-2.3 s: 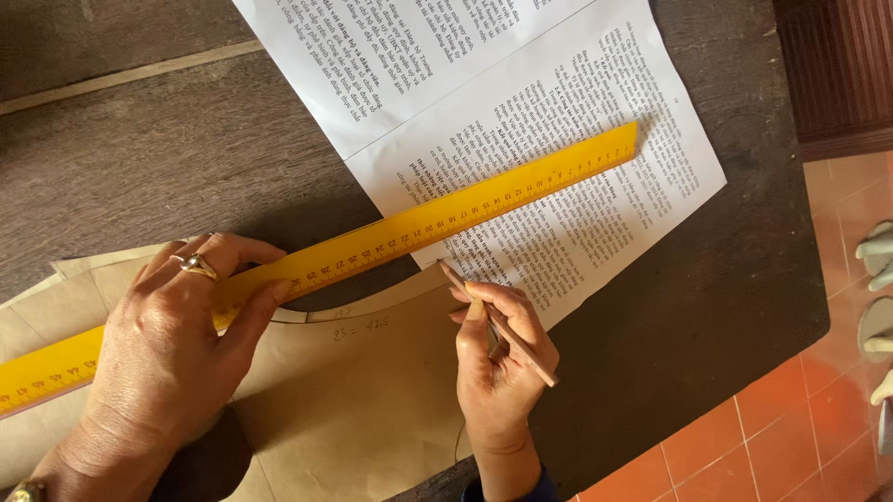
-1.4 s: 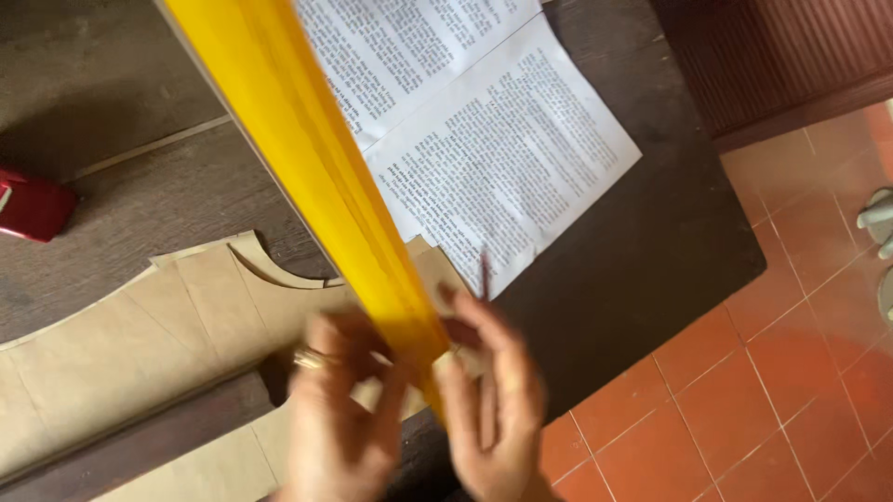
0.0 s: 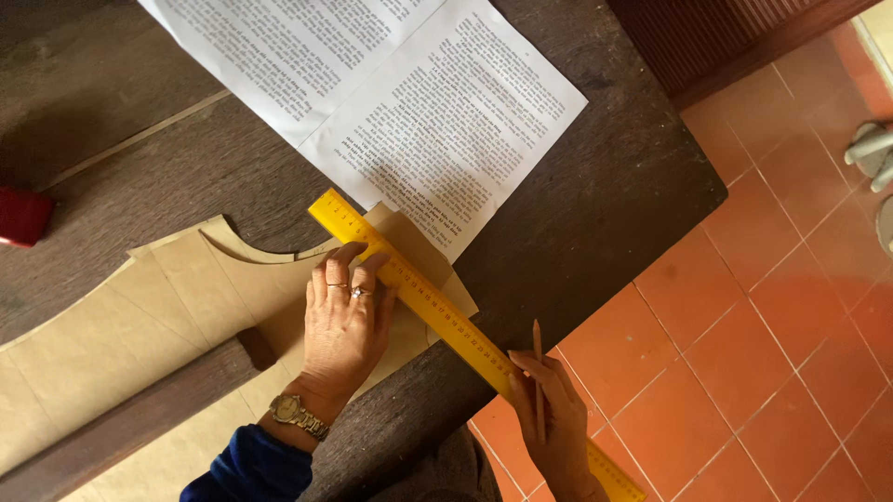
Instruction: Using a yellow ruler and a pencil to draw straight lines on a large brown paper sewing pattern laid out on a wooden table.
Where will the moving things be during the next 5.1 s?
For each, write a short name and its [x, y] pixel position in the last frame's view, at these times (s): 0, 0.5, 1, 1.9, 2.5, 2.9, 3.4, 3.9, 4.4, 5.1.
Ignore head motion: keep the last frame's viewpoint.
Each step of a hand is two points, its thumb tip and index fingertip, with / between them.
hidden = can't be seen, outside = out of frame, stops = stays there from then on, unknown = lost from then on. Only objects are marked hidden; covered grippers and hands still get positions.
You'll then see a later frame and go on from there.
yellow ruler: [477, 351] [481, 345] [483, 342] [475, 339] stops
wooden pencil: [539, 379] [547, 373] [547, 369] [529, 312] [489, 282] [486, 276] [510, 324] [526, 379] stops
left hand: [391, 286]/[382, 255] [399, 273]/[388, 243] [399, 275]/[390, 246] [402, 282]/[415, 259] [411, 289]/[429, 262] [412, 291]/[429, 262] [401, 287]/[417, 255] [392, 284]/[410, 250] [396, 281]/[389, 236] [399, 274]/[385, 227]
right hand: [515, 379]/[514, 359] [527, 372]/[521, 352] [528, 370]/[522, 350] [515, 301]/[497, 281] [471, 275]/[459, 265] [468, 268]/[456, 261] [504, 327]/[487, 306] [495, 387]/[502, 359] stops

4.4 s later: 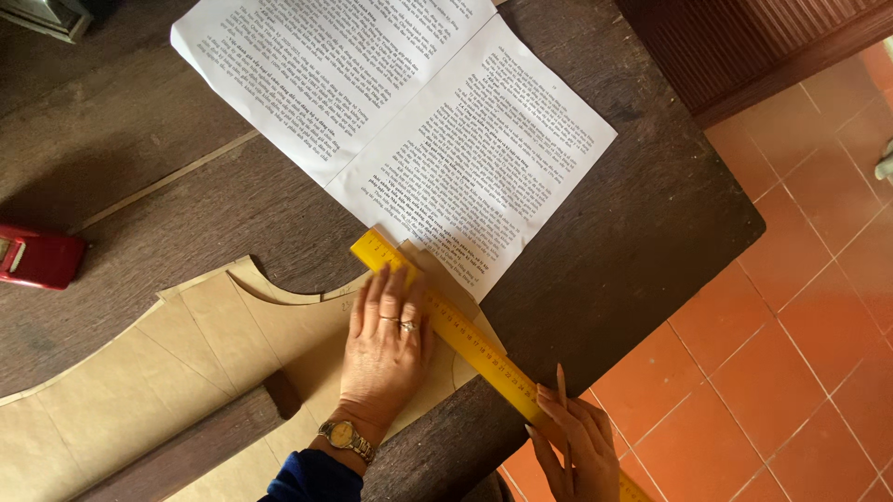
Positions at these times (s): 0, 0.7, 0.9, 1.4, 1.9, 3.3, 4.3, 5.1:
yellow ruler: [504, 376] [507, 374] [509, 375] [515, 376] [519, 370] [514, 362] stops
wooden pencil: [565, 420] [564, 418] [564, 420] [571, 416] [574, 412] [573, 406] [574, 405] [548, 336]
left hand: [427, 319]/[420, 273] [430, 312]/[416, 265] [429, 311]/[417, 265] [434, 312]/[419, 269] [435, 312]/[419, 266] [435, 310]/[419, 265] [439, 306]/[419, 263] [462, 318]/[416, 260]
right hand: [531, 426]/[540, 398] [529, 425]/[541, 396] [531, 424]/[540, 394] [538, 417]/[547, 391] [541, 412]/[551, 387] [539, 410]/[549, 384] [542, 403]/[550, 382] [538, 327]/[515, 311]

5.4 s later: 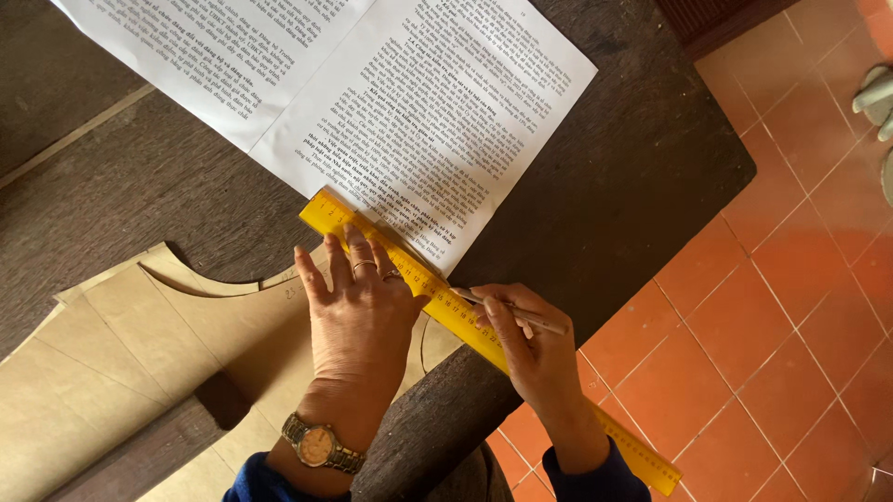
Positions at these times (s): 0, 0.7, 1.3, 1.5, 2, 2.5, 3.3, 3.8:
yellow ruler: [484, 336] [479, 332] [481, 338] [475, 340] [472, 338] [473, 336] [452, 327] [491, 345]
wooden pencil: [509, 310] [494, 295] [463, 248] [422, 226] [406, 219] [416, 216] [437, 259] [566, 397]
left hand: [425, 302]/[370, 237] [423, 298]/[368, 237] [430, 303]/[372, 240] [428, 302]/[373, 237] [428, 300]/[370, 233] [430, 300]/[372, 234] [397, 303]/[378, 243] [429, 305]/[375, 246]
right hand: [492, 302]/[475, 296] [477, 290]/[458, 285] [449, 249]/[432, 241] [397, 228]/[383, 215] [382, 220]/[366, 214] [387, 218]/[372, 218] [426, 284]/[404, 263] [534, 414]/[531, 385]

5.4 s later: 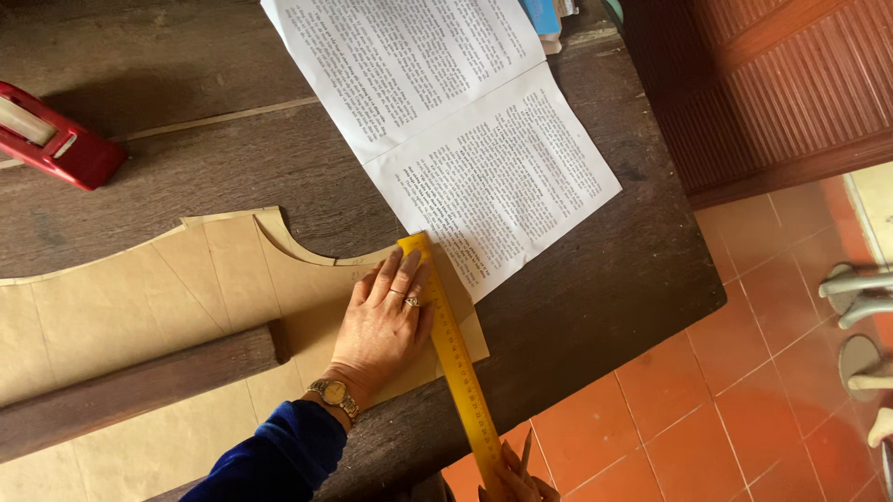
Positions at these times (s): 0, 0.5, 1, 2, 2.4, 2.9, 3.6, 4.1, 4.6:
yellow ruler: [466, 390] [462, 384] [459, 385] [450, 386] [490, 362] [538, 256] [516, 221] stops
wooden pencil: [525, 460] [521, 457] [517, 455] [506, 461] [537, 441] [570, 350] [563, 295] [456, 208] [446, 195]

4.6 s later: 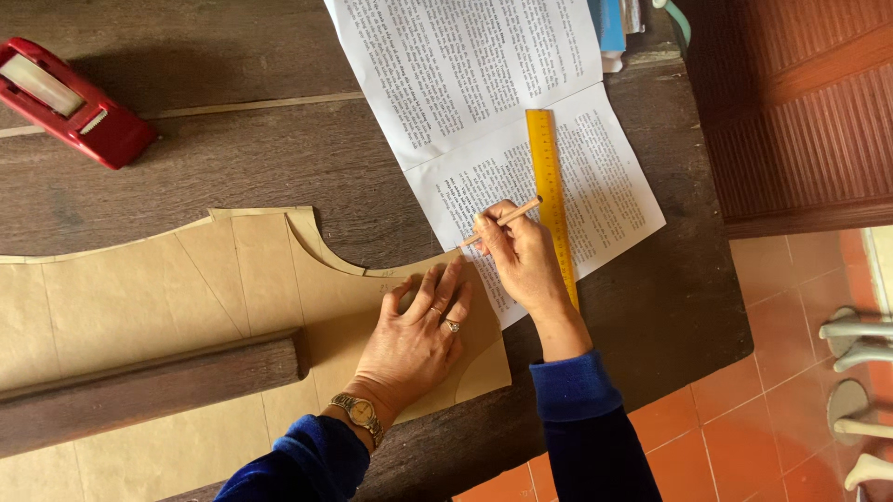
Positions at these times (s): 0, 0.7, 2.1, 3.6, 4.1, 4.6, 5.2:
wooden pencil: [498, 223] [497, 221] [491, 224] [555, 386] [543, 390] stops
left hand: [455, 330]/[473, 284] [453, 330]/[472, 283] [456, 329]/[474, 283] [462, 332]/[473, 290] [472, 337]/[476, 294] [473, 337]/[480, 306] [477, 339]/[485, 330]
right hand: [480, 222]/[476, 231] [478, 220]/[474, 230] [469, 224]/[464, 236] [547, 372]/[538, 352] [533, 374]/[525, 358] [527, 372]/[518, 360] [526, 373]/[517, 364]

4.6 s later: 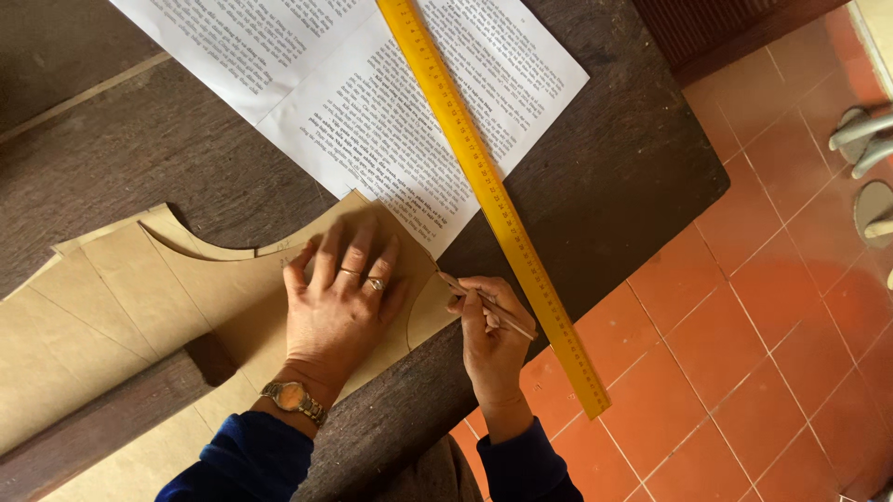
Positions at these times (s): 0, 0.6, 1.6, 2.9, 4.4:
left hand: [405, 277]/[397, 241] [405, 277]/[407, 265] [407, 294]/[429, 268] [406, 291]/[429, 268] [410, 282]/[421, 268]

